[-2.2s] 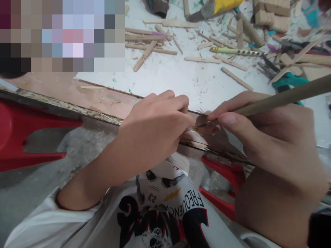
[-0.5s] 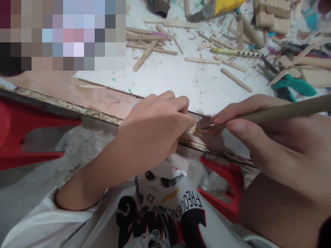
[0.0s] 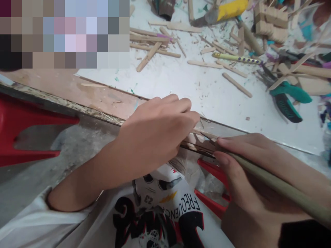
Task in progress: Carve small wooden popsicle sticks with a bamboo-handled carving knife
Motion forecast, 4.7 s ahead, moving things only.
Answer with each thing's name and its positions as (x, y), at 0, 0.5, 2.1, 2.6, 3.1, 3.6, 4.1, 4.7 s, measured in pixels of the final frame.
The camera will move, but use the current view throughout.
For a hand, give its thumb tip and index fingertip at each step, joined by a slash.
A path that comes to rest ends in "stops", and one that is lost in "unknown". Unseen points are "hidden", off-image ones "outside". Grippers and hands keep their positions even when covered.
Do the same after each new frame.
bamboo-handled carving knife: (266, 180) (260, 191) (258, 183) (267, 116) (260, 94) (275, 131) (273, 127) (269, 125)
right hand: (212, 156)/(216, 141) (204, 154)/(202, 145) (206, 149)/(204, 140) (209, 125)/(212, 134) (212, 127)/(210, 125) (215, 132)/(218, 131) (213, 132)/(218, 132) (211, 131)/(211, 131)

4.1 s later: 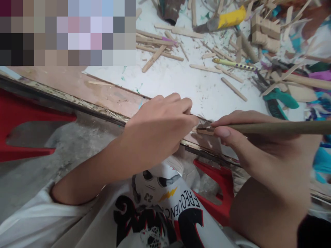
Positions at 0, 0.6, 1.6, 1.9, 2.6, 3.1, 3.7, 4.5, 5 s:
bamboo-handled carving knife: (266, 128) (263, 126) (260, 106) (308, 116) (271, 118) (263, 109) (260, 107) (263, 96) (265, 100)
small notched popsicle stick: (202, 132) (201, 133) (197, 132) (200, 130) (197, 128) (197, 128) (196, 128) (197, 127) (199, 127)
left hand: (175, 125)/(179, 134) (177, 125)/(180, 134) (187, 128)/(183, 132) (180, 124)/(181, 132) (181, 122)/(181, 130) (177, 121)/(180, 129) (178, 121)/(181, 127) (178, 121)/(178, 131) (177, 122)/(181, 130)
right hand: (213, 131)/(217, 131) (211, 130)/(211, 130) (208, 118)/(210, 126) (246, 114)/(242, 123) (215, 125)/(211, 128) (213, 120)/(210, 128) (201, 121)/(204, 131) (219, 106)/(209, 117) (210, 116)/(205, 124)

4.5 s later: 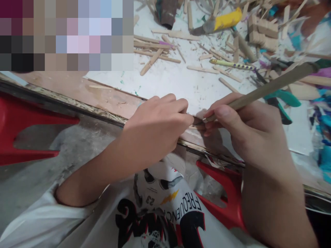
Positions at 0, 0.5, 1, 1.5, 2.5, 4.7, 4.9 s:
bamboo-handled carving knife: (256, 95) (258, 99) (297, 127) (261, 124) (249, 124) hidden (260, 114)
small notched popsicle stick: (195, 127) (197, 127) (197, 131) (194, 130) (196, 131) (191, 131) (190, 131)
left hand: (176, 122)/(177, 132) (175, 122)/(180, 130) (179, 125)/(182, 134) (179, 123)/(184, 130) (181, 123)/(184, 131) (176, 122)/(177, 133) (177, 123)/(180, 132)
right hand: (214, 106)/(206, 117) (207, 115)/(202, 124) (235, 121)/(239, 117) (210, 121)/(213, 121) (214, 129)/(207, 130) unknown

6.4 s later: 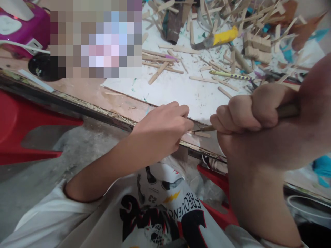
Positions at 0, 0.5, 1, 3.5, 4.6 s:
bamboo-handled carving knife: (243, 120) (245, 121) (233, 132) hidden (221, 101)
right hand: (321, 55)/(281, 124) (310, 35)/(281, 125) (254, 92)/(272, 130) unknown

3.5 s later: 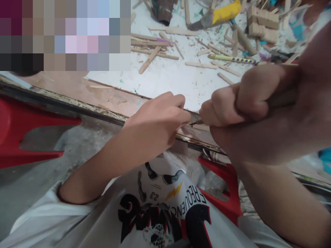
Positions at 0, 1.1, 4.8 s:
bamboo-handled carving knife: hidden (222, 87) (243, 170)
left hand: (176, 121)/(173, 132) (181, 119)/(182, 129) (177, 121)/(182, 132)

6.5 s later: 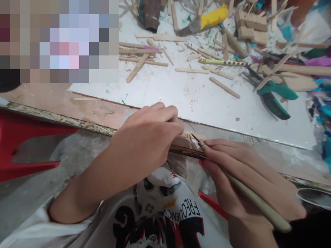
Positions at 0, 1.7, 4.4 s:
bamboo-handled carving knife: (238, 185) hidden (252, 132)

